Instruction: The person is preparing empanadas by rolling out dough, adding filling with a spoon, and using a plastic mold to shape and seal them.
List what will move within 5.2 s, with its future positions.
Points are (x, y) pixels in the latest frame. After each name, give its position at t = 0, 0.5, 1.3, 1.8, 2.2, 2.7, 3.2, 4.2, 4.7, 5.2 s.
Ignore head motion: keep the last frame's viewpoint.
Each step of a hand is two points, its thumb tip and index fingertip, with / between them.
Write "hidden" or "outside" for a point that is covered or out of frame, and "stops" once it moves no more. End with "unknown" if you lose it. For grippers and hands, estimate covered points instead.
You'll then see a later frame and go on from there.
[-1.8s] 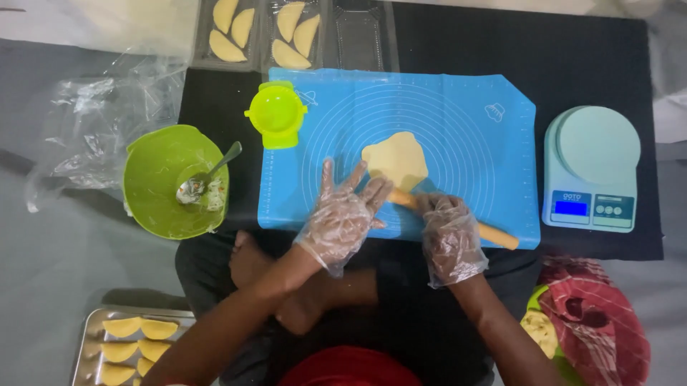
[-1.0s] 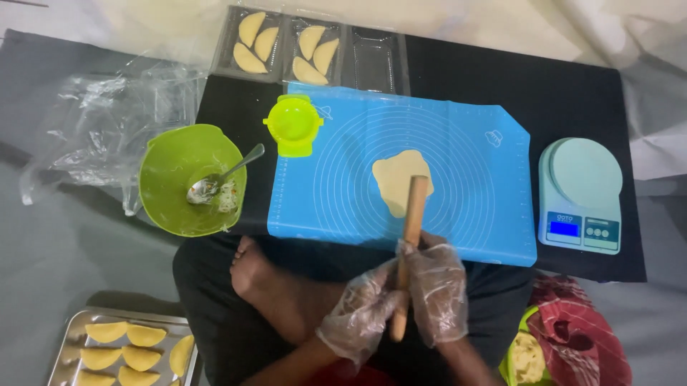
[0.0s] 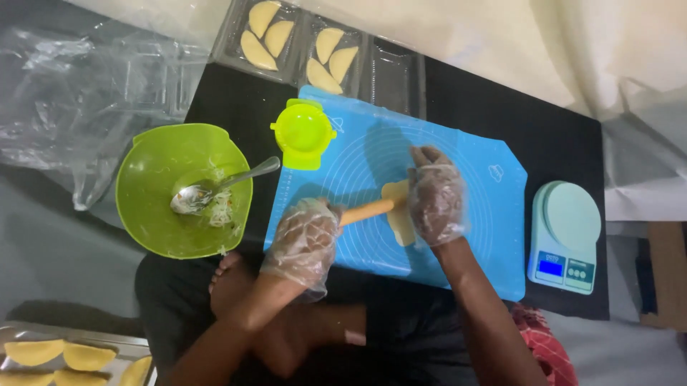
wooden rolling pin: (370, 209) (361, 202) (368, 213) (359, 199) (357, 192) (356, 211) (361, 190) (376, 234) (388, 257) (370, 209)
left hand: (351, 245)/(351, 236) (351, 238)/(350, 228) (355, 237)/(353, 222) (349, 230)/(346, 214) (341, 221)/(338, 202) (341, 228)/(337, 205) (336, 217)/(334, 193) (347, 252)/(359, 222) (355, 272)/(359, 255) (360, 211)/(355, 228)
right hand: (410, 169)/(411, 149) (369, 160)/(382, 111) (392, 169)/(423, 116) (355, 142)/(384, 93) (391, 111)/(426, 60) (362, 166)/(387, 120) (384, 111)/(427, 67) (376, 219)/(402, 165) (436, 230)/(459, 190) (372, 156)/(396, 107)

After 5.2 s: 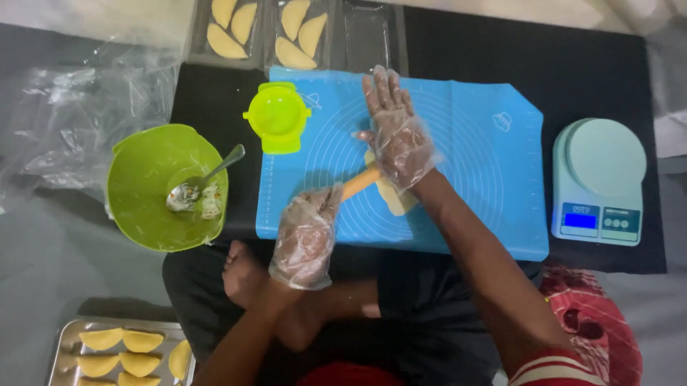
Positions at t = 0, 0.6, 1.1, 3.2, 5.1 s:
wooden rolling pin: (356, 184) (379, 225) (412, 243) (438, 225) (473, 227)
left hand: (340, 188)/(342, 205) (349, 245)/(366, 223) (380, 298)/(382, 263) (464, 158)/(467, 110) (545, 249)/(562, 199)
right hand: (356, 129)/(370, 72) (392, 208)/(416, 156) (461, 279)/(456, 257) (448, 249)/(440, 260) (475, 278)/(467, 288)

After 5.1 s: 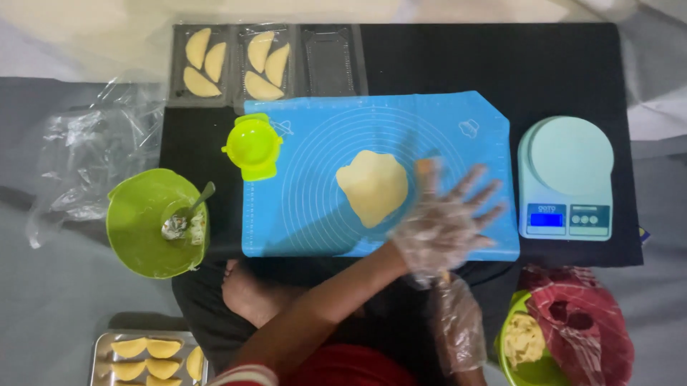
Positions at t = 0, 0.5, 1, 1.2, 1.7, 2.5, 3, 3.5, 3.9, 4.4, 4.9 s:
wooden rolling pin: (437, 234) (414, 251) (396, 242) (387, 238) (363, 244) (376, 240) (342, 239) (403, 229) (381, 242) (357, 250) (394, 239)
left hand: (493, 256)/(510, 206) (453, 201)/(448, 158) (377, 116)/(414, 121) (418, 173)/(413, 133) (376, 186)/(378, 152) (398, 179)/(393, 140) (346, 186)/(344, 147) (417, 176)/(414, 139) (377, 190)/(389, 157) (348, 206)/(352, 167) (397, 186)/(398, 148)
right hand: (445, 280)/(443, 289) (410, 279)/(410, 276) (405, 272)/(407, 267) (394, 271)/(406, 256) (371, 285)/(380, 259) (383, 276)/(389, 257) (348, 278)/(361, 263) (405, 267)/(417, 257) (387, 282)/(408, 284) (368, 296)/(382, 290) (399, 280)/(411, 267)

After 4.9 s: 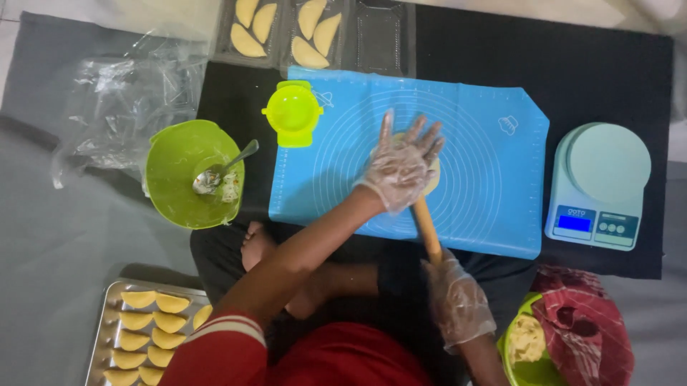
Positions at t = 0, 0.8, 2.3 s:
wooden rolling pin: (425, 225) (442, 218) (450, 202)
left hand: (439, 172)/(443, 133) (311, 148)/(362, 146) (395, 233)/(413, 202)
right hand: (424, 266)/(435, 255) (476, 253)/(473, 236) (446, 228)/(445, 202)

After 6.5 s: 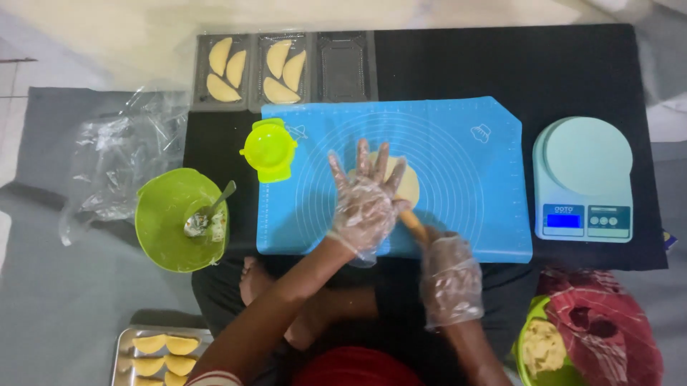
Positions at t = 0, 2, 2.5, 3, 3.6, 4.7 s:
wooden rolling pin: (413, 224) (465, 256) (427, 189) (429, 177) (440, 200) (437, 180)
left hand: (409, 201)/(403, 159) (440, 136)/(489, 131) (374, 215)/(380, 196) (386, 202)/(374, 199) (395, 226)/(384, 224) (400, 222)/(385, 223)
right hand: (421, 245)/(425, 231) (456, 281)/(471, 259) (460, 183)/(462, 169) (416, 186)/(418, 173) (421, 216)/(418, 202) (430, 206)/(417, 178)

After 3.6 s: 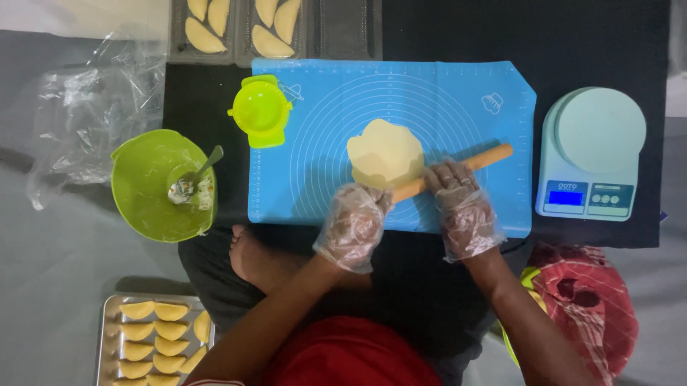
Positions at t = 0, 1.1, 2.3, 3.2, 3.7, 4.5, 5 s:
wooden rolling pin: (445, 175) (443, 152) (412, 227) (450, 238) (416, 239) (384, 221) (375, 221)
left hand: (396, 200)/(384, 198) (401, 197)/(385, 197) (388, 182)/(404, 159) (544, 289)/(573, 238) (475, 207)/(474, 158) (388, 259)/(406, 254) (378, 242)/(391, 252)
right hand: (424, 191)/(422, 176) (432, 180)/(420, 149) (414, 255)/(418, 252) (432, 288)/(431, 293) (408, 260)/(402, 278) (384, 260)/(398, 248) (384, 204)/(392, 177)

